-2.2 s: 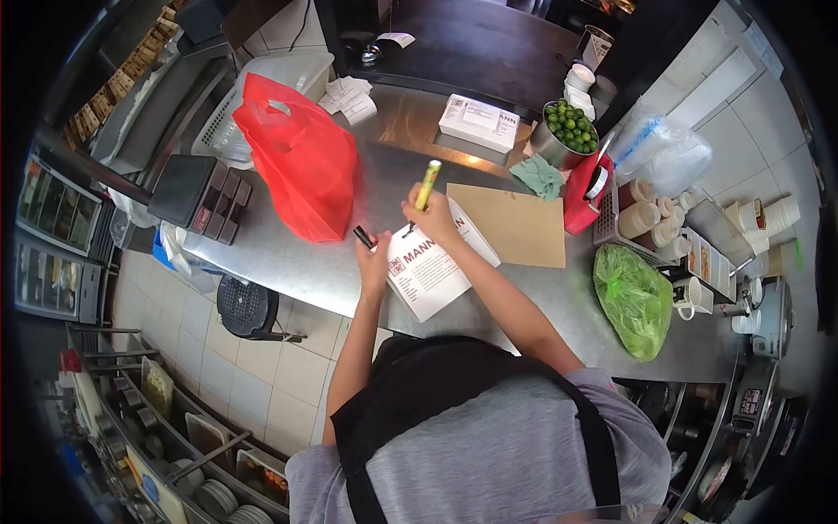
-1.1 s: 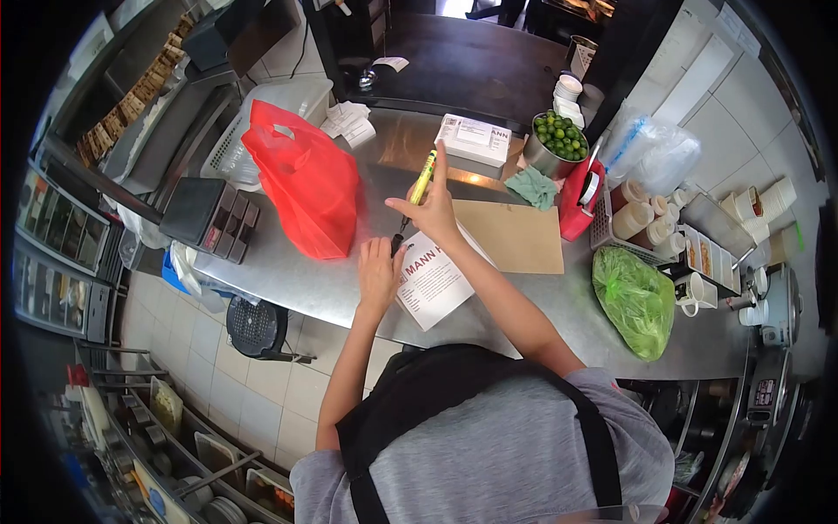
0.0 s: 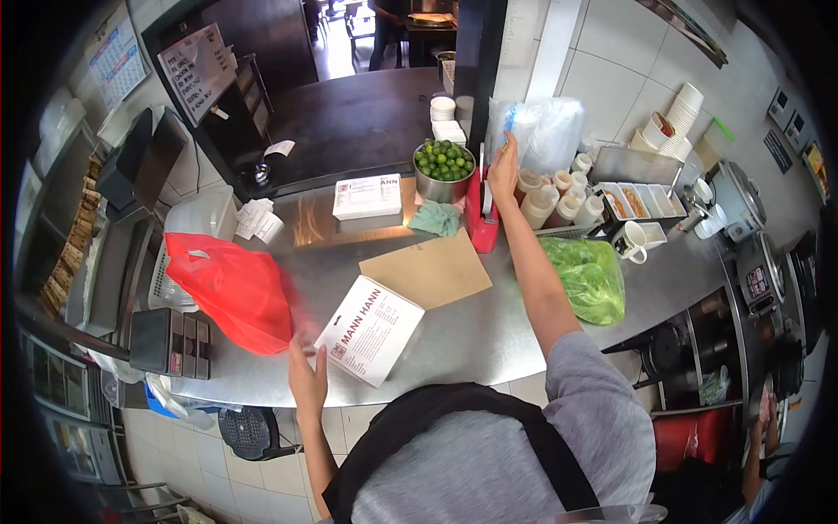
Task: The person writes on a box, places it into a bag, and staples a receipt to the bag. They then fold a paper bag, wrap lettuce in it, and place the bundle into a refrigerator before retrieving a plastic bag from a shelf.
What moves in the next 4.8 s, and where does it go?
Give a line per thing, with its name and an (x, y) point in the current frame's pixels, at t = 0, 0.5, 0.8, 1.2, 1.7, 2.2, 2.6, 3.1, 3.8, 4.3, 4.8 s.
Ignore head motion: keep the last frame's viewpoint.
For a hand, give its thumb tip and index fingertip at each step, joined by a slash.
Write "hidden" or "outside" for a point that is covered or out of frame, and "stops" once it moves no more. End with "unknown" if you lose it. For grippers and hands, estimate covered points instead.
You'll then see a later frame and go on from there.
large white Mann Hann box: (371, 330) (369, 332) (370, 336) (383, 326) (305, 299) (245, 329) (266, 296) (268, 296) (249, 293) stops
red carrier bag: (236, 291) (236, 291) (236, 291) (236, 291) (235, 290) (227, 288) (248, 309) (251, 309) (255, 302) (245, 292) (235, 302)
left hand: (323, 348)/(304, 334) (323, 348)/(331, 341) (326, 343)/(323, 342) (350, 360)/(345, 354) (214, 289)/(197, 279) (243, 379)/(228, 342) (234, 363)/(238, 356) (247, 373)/(242, 359) (257, 352)/(257, 348) (213, 332)/(212, 317) (176, 347)/(184, 328)
right hand: (500, 149)/(510, 131) (415, 312)/(410, 314) (419, 311)/(411, 305) (405, 282)/(381, 290) (290, 240)/(284, 257) (214, 291)/(217, 309) (246, 263)/(243, 275) (247, 254)/(247, 260) (243, 248)/(240, 254) (246, 251)/(243, 239) (203, 237)/(191, 233)

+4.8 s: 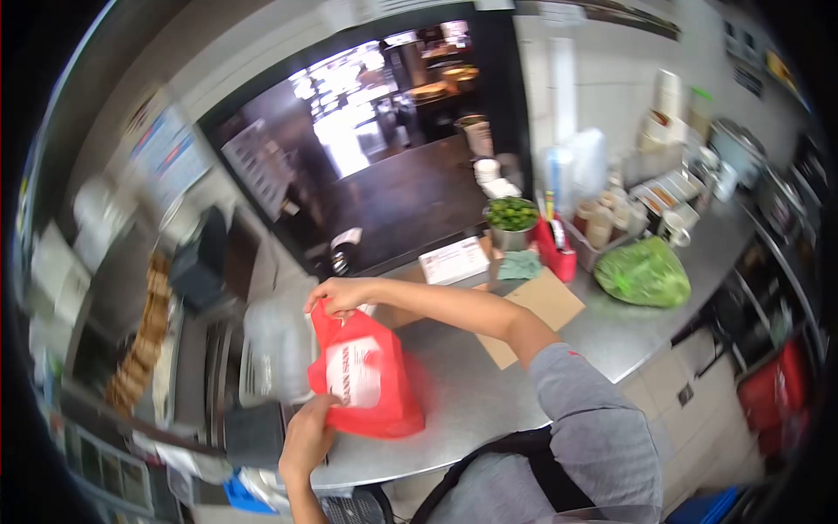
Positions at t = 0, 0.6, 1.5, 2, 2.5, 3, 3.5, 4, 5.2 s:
small white box with label: (454, 262) (454, 262) (454, 262) (454, 262) (454, 262) (454, 262) (453, 259) (457, 261) (428, 355)
red carrier bag: (367, 377) (394, 366) (406, 353) (409, 360) (400, 365) stops
left hand: (327, 426)/(337, 405) (346, 390)/(331, 375) (367, 388)/(346, 373) (385, 381)/(365, 369) (404, 412)/(376, 391) (401, 405)/(378, 379) (444, 263)/(419, 270) (447, 277)/(435, 283) (411, 418)/(397, 412)
right hand: (330, 316)/(312, 316) (456, 117)/(462, 84) (529, 40)/(539, 19) (697, 130)/(681, 164) (711, 203)/(712, 269) (403, 304)/(392, 312) (472, 254)/(490, 244) (477, 253)/(477, 249) (412, 310)/(401, 325)

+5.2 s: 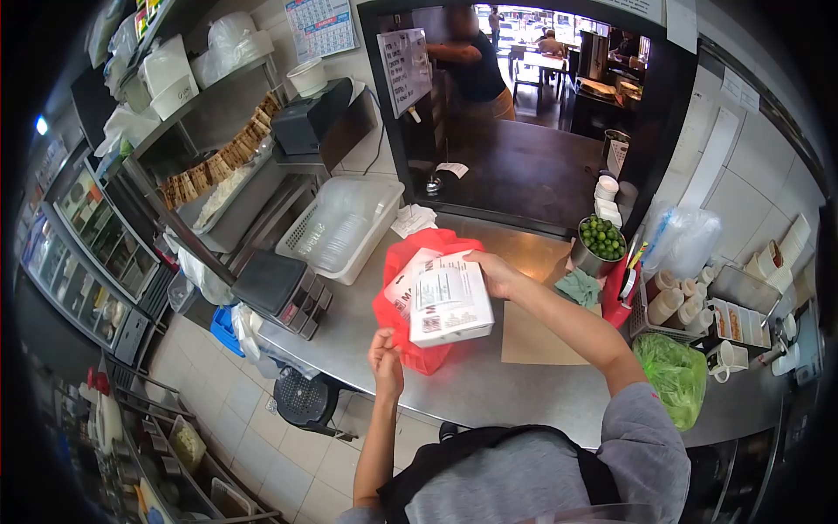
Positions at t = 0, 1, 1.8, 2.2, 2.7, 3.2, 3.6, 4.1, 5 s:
small white box with label: (449, 303) (440, 282) stops
red carrier bag: (422, 301) (425, 294) (443, 294) (444, 295) (443, 295) (445, 296) (436, 289) (439, 291) (457, 291)
left hand: (398, 343)/(391, 330) (362, 290)/(358, 268) (393, 296)/(387, 281) (444, 353)/(441, 340) (435, 340)/(424, 329) (445, 346)/(448, 340) (410, 293)/(403, 293) (427, 241)/(422, 248) (398, 264)/(390, 252)
right hand: (462, 258)/(446, 265) (462, 235)/(448, 211) (481, 256)/(482, 236) (490, 327)/(494, 310) (488, 317)/(486, 302) (486, 329)/(477, 330) (483, 289)/(475, 283) (456, 298)/(453, 280) (652, 94)/(667, 73)

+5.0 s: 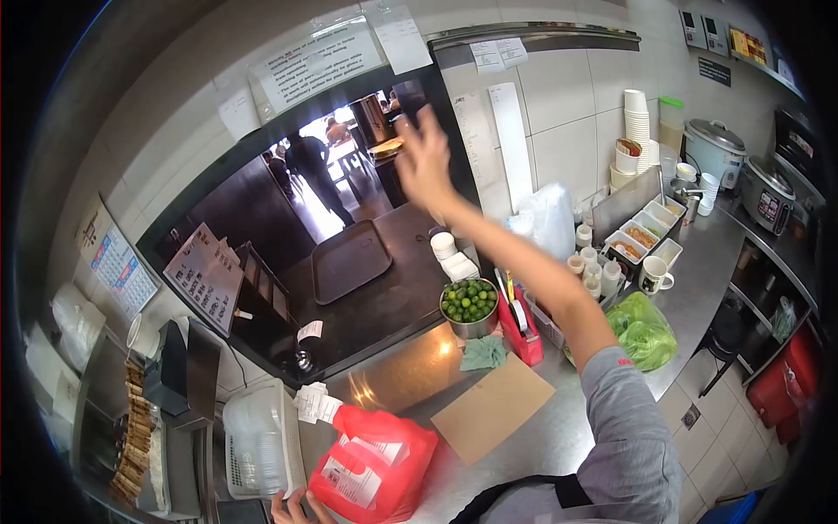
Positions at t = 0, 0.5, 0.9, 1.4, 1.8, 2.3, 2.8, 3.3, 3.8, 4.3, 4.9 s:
white paper receipt: (486, 56) (486, 58) (391, 416) (484, 478) (497, 483) (501, 461) (489, 458) (465, 438) (468, 456) (459, 452) (450, 447)
left hand: (305, 496)/(292, 490) (325, 480)/(313, 476) (391, 438)/(367, 422) (486, 458)/(465, 437) (515, 495)/(486, 461) (512, 473)/(502, 464) (474, 455)/(481, 447) (458, 455)/(456, 439) (459, 451)/(462, 441) (455, 448)/(456, 437) (412, 465)/(414, 458)
right hand: (404, 156)/(403, 120) (468, 92)/(481, 69) (452, 445)/(431, 444) (531, 334)/(534, 330) (526, 335)/(528, 334) (532, 341)/(532, 341) (502, 403)/(497, 401) (490, 431)/(494, 388) (469, 405)/(462, 391) (469, 427)/(466, 422) (444, 425)/(442, 421)

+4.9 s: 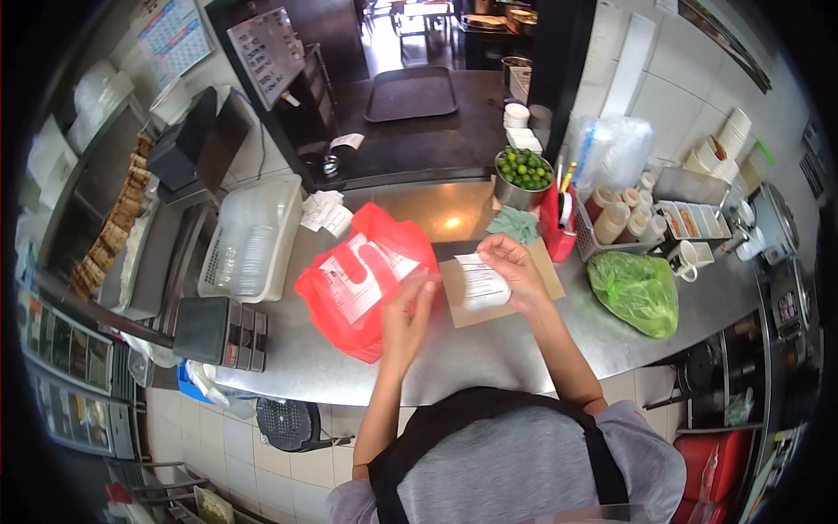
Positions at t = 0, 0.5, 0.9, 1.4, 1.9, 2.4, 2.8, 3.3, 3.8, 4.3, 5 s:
red carrier bag: (367, 283) (359, 291) (361, 286) (368, 283) (376, 286) (372, 252) (399, 127) (418, 112) stops
white paper receipt: (482, 280) (351, 290) (342, 294) (335, 282) hidden hidden hidden hidden hidden hidden hidden
brown paper bag: (501, 283) (501, 283) (501, 283) (501, 283) (501, 283) (501, 283) (501, 283) (501, 283) (501, 332) (497, 334) (483, 318)
left hand: (429, 287)/(434, 281) (314, 310)/(290, 294) (309, 310)/(282, 291) (300, 294)/(257, 271) (347, 243)/(347, 223) (344, 158)/(356, 152) (382, 42)/(383, 42) (443, 66)/(411, 51) (504, 363)/(512, 329) (507, 378)/(510, 338) (497, 357)/(504, 326)
right hand: (483, 255)/(482, 250) (335, 267)/(321, 246) (331, 277)/(324, 266) (382, 231)/(379, 180) (365, 279)/(337, 244) (564, 301)/(577, 285) (581, 349)/(600, 339) (582, 352)/(596, 340) (555, 344)/(586, 338) (528, 325)/(548, 312) (520, 325)/(520, 324)

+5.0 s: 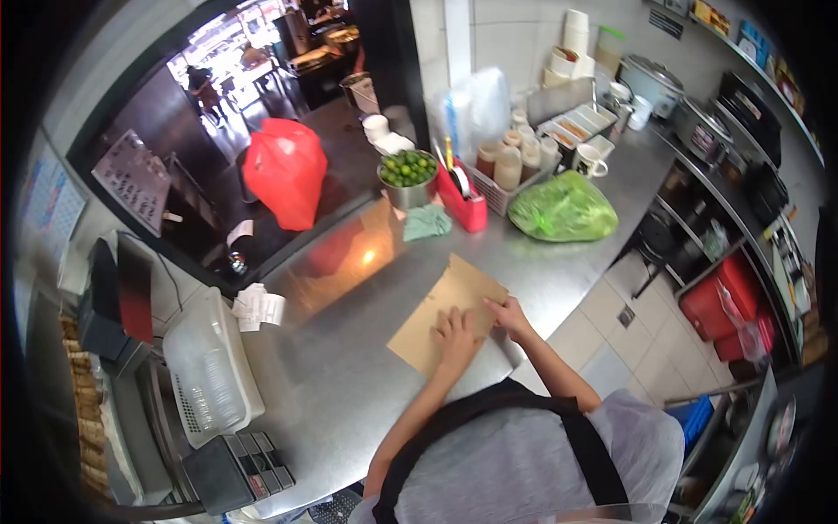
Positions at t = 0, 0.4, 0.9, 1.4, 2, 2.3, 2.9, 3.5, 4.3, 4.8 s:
brown paper bag: (448, 316) (436, 314) (435, 313) (434, 312) (444, 316) (449, 309) (447, 299) (454, 292) (421, 286) (431, 287)
left hand: (482, 340)/(470, 310) (476, 308)/(467, 285) (472, 311)/(467, 293) (473, 312)/(467, 296) (439, 289)/(440, 287) (433, 288)/(432, 276) (431, 298)/(435, 283) (437, 308)/(435, 302) (389, 304)/(386, 297) (408, 319)/(381, 289)
right hand: (483, 300)/(483, 300) (483, 297)/(472, 290) (483, 286)/(474, 285) (486, 277)/(475, 283) (475, 284)/(475, 288) (481, 282)/(482, 284) (471, 313)/(474, 316) (460, 297)/(456, 273) (462, 314)/(458, 303) (458, 279)/(448, 272)

